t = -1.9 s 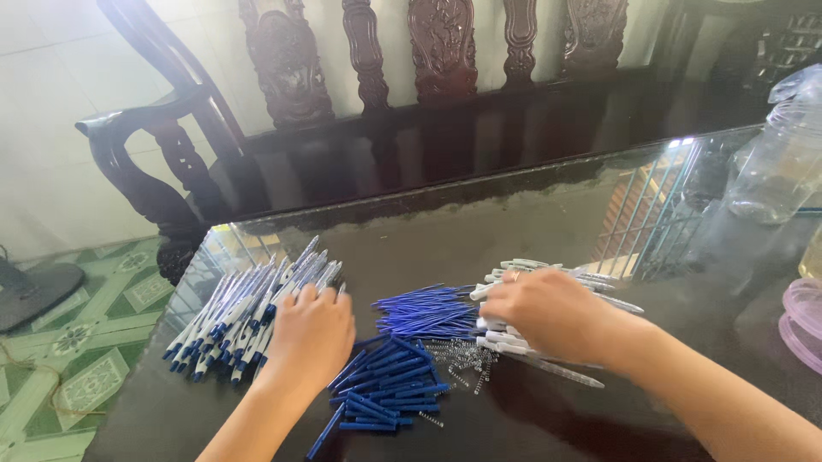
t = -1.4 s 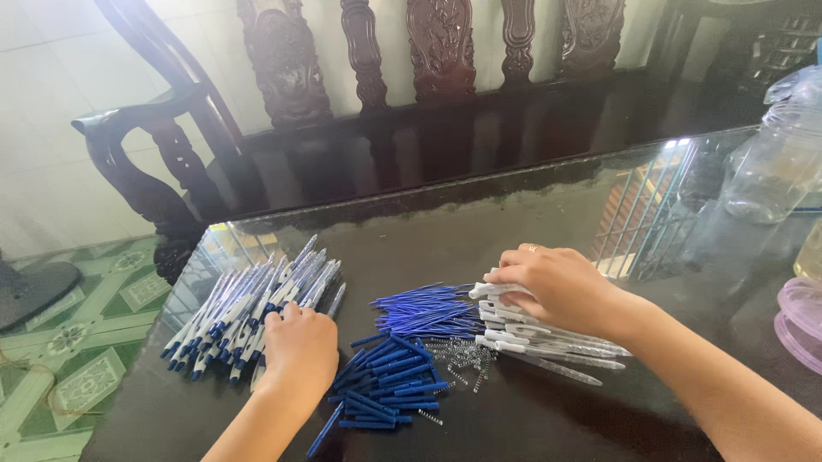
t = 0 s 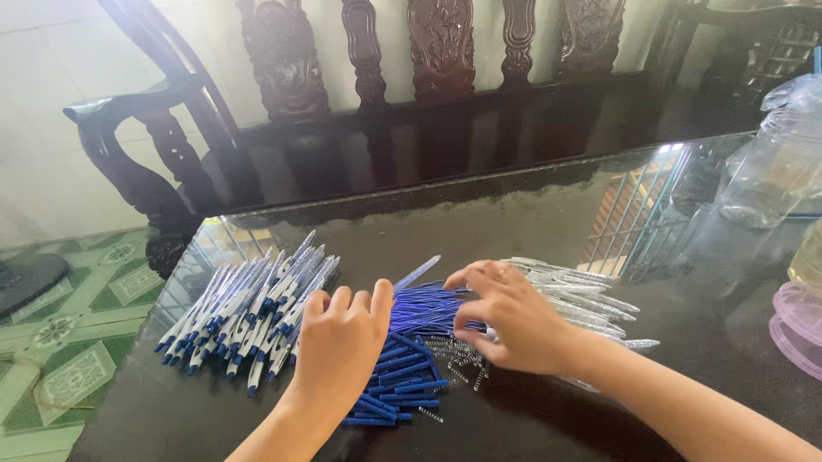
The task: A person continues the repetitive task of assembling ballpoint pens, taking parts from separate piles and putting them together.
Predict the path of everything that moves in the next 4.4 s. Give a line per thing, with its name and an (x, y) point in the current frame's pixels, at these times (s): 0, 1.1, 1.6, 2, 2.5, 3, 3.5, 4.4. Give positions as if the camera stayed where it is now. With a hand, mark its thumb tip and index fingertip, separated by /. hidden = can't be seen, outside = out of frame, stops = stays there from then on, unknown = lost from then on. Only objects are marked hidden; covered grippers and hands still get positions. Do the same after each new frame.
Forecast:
white and clear pen: (403, 281) (447, 322) (459, 317) (468, 313) (478, 323) (486, 333) (503, 269) (475, 252)
left hand: (360, 307)/(376, 293) (426, 333)/(406, 333) (382, 332)/(356, 356) (412, 340)/(392, 330) (420, 323)/(414, 323) (374, 305)/(374, 301) (294, 308)/(291, 311) (436, 322)/(415, 331)
right hand: (456, 338)/(464, 336) (451, 327)/(454, 317) (495, 324)/(439, 309) (468, 320)/(461, 311) (497, 310)/(458, 305) (496, 335)/(483, 330) (503, 309)/(504, 297) (448, 338)/(428, 286)

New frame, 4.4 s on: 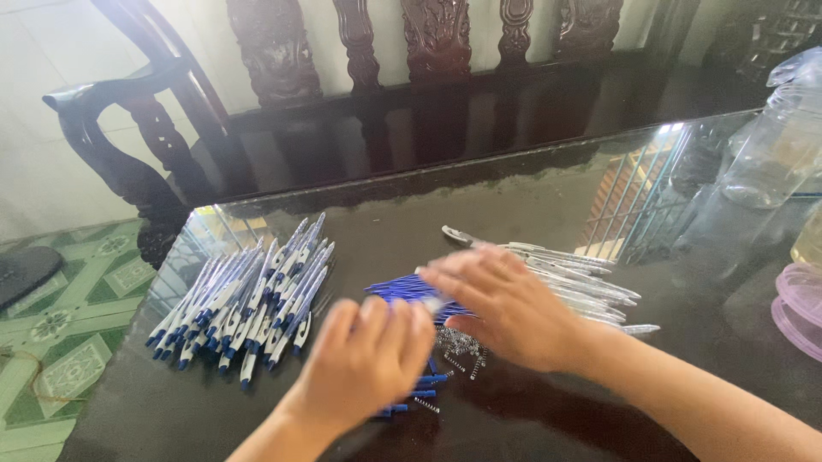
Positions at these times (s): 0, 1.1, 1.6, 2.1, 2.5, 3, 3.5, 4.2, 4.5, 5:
white and clear pen: (433, 305) hidden (463, 304) (475, 290) (484, 279) (494, 266) hidden hidden hidden hidden
white and clear pen: hidden hidden hidden hidden hidden hidden (338, 261) (444, 302) (450, 322) (446, 333)
left hand: (431, 311)/(410, 321) (414, 328)/(393, 340) (411, 360)/(380, 343) (415, 319)/(413, 313) (385, 298)/(386, 282) (316, 297)/(309, 287) (327, 281)/(328, 270) (417, 305)/(393, 296) (437, 336)/(404, 337) (441, 343)/(418, 349)
right hand: (444, 327)/(423, 274) (484, 312)/(427, 308) (485, 309)/(459, 304) (512, 308)/(452, 298) (507, 293)/(484, 305) (492, 288)/(496, 280) (479, 280)/(479, 255) (465, 304)/(503, 311) (460, 320)/(486, 323) (448, 340)/(440, 333)

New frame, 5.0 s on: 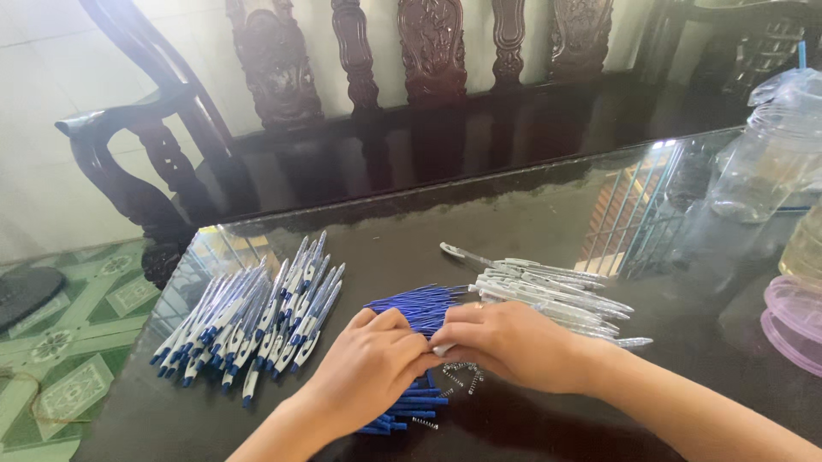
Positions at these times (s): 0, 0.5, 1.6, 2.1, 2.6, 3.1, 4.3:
white and clear pen: (444, 348) (436, 359) (443, 347) (464, 344) (482, 340) (495, 281) hidden
left hand: (439, 358)/(417, 364) (438, 368)/(420, 395) (440, 353)/(404, 345) (405, 335)/(408, 343) (358, 311)/(355, 311) (323, 324)/(309, 300) (443, 374)/(438, 367)
right hand: (446, 355)/(438, 348) (446, 373)/(430, 359) (448, 347)/(439, 363) (460, 347)/(453, 354) (488, 351)/(482, 342) (502, 292)/(496, 288) (428, 395)/(400, 346)

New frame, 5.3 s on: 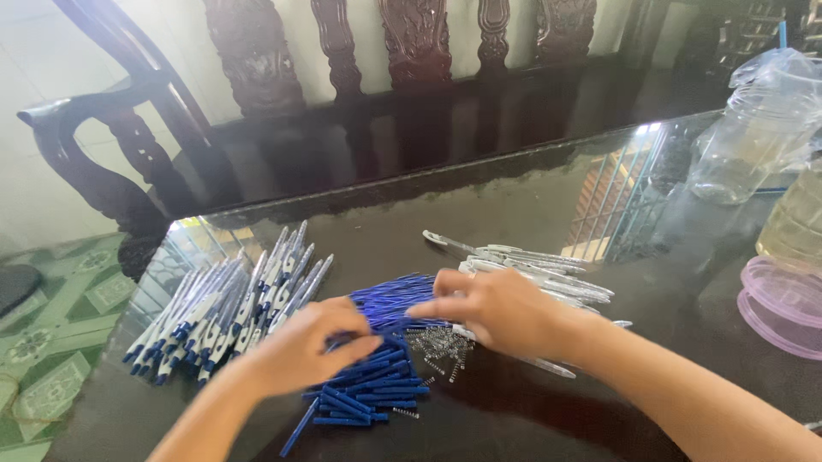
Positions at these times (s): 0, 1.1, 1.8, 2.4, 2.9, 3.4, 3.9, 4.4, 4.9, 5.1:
white and clear pen: hidden hidden hidden (357, 264) (427, 312) (424, 331) (426, 331) (429, 331) (430, 335) (437, 335)
left hand: (378, 345)/(366, 356) (385, 316)/(375, 320) (313, 301)/(300, 292) (339, 286)/(334, 273) (407, 319)/(395, 311) (413, 341)/(396, 343) (360, 353)/(347, 351) (423, 347)/(419, 346) (432, 351)/(422, 368) (425, 346)/(418, 369)
right hand: (471, 311)/(412, 314) (493, 295)/(451, 293) (480, 292)/(479, 293) (454, 287)/(450, 253) (434, 313)/(425, 306) (431, 335)/(417, 323) (487, 291)/(440, 285) (445, 329)/(422, 337) (452, 346)/(426, 341) (455, 334)/(415, 344)

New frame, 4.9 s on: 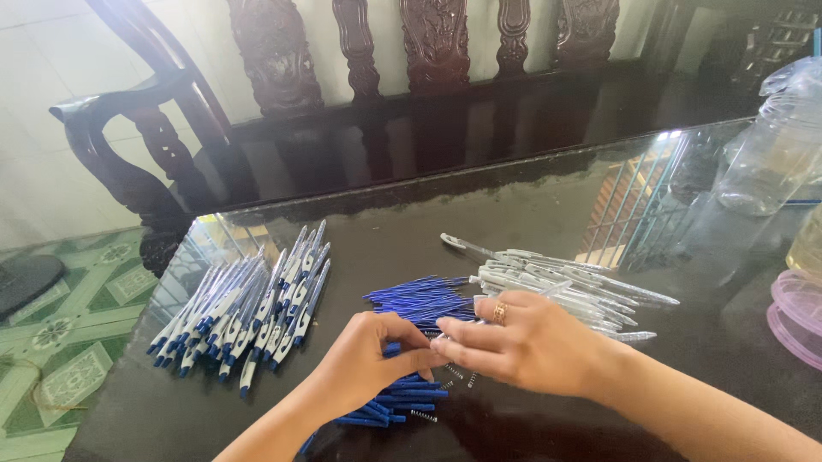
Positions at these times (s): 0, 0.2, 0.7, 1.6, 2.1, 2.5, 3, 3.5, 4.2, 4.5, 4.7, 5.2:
white and clear pen: (444, 338) (451, 338) (471, 309) (498, 269) hidden hidden hidden hidden hidden hidden hidden hidden
white and clear pen: hidden hidden hidden hidden (409, 279) (446, 322) (428, 319) (477, 300) (539, 276) (564, 267) (544, 266) (501, 264)
left hand: (446, 354)/(436, 370) (439, 348)/(432, 371) (361, 301)/(361, 307) (305, 310)/(296, 299) (384, 290)/(382, 302) (427, 331)/(414, 321) (424, 329)/(405, 342) (395, 362)/(372, 357) (384, 303)/(374, 293) (338, 309)/(319, 291) (337, 305)/(317, 292) (311, 291)/(300, 288)
right hand: (465, 350)/(440, 344) (469, 338)/(429, 346) (523, 309)/(480, 311) (499, 280)/(499, 271) (451, 319)/(436, 256) (459, 319)/(447, 317) (460, 335)/(421, 321) (495, 296)/(458, 289) (501, 300)/(480, 302) (503, 314)/(481, 316) (511, 293)/(494, 296) (503, 272)/(504, 265)

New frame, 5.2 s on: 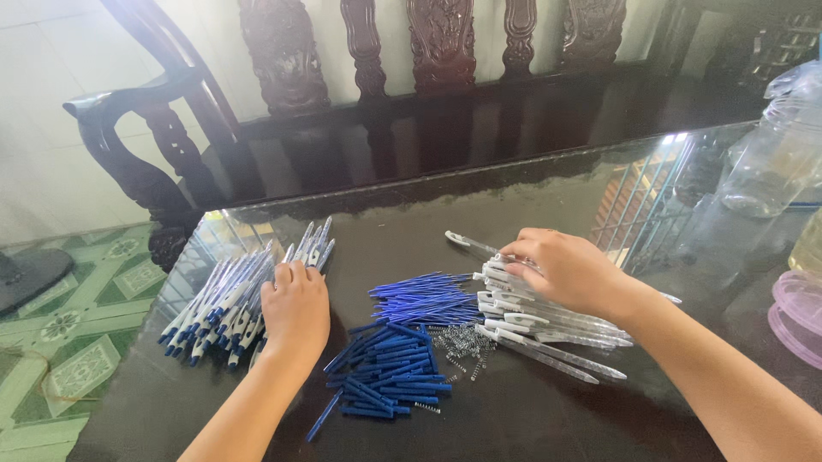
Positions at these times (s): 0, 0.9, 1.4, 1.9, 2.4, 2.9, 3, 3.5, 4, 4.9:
white and clear pen: hidden (426, 280) (454, 312) (450, 324) hidden hidden hidden hidden (506, 262) hidden
thin blue ink refill: hidden hidden hidden hidden hidden hidden (401, 294) (413, 274) (413, 274) hidden
left hand: (318, 287)/(308, 283) (403, 284)/(396, 286) (440, 323)/(422, 317) (440, 329)/(426, 335) (382, 345)/(368, 347) (398, 313)/(393, 313) (380, 299)/(376, 302) (321, 291)/(316, 287) (310, 298)/(295, 287) (375, 274)/(374, 275)
right hand: (509, 270)/(509, 263) (467, 301)/(456, 235) (466, 314)/(465, 309) (462, 329)/(456, 316) (507, 293)/(471, 297) (505, 296)/(466, 300) (514, 286)/(487, 282) (508, 304)/(494, 317) (508, 267)/(502, 261) (462, 301)/(446, 248)

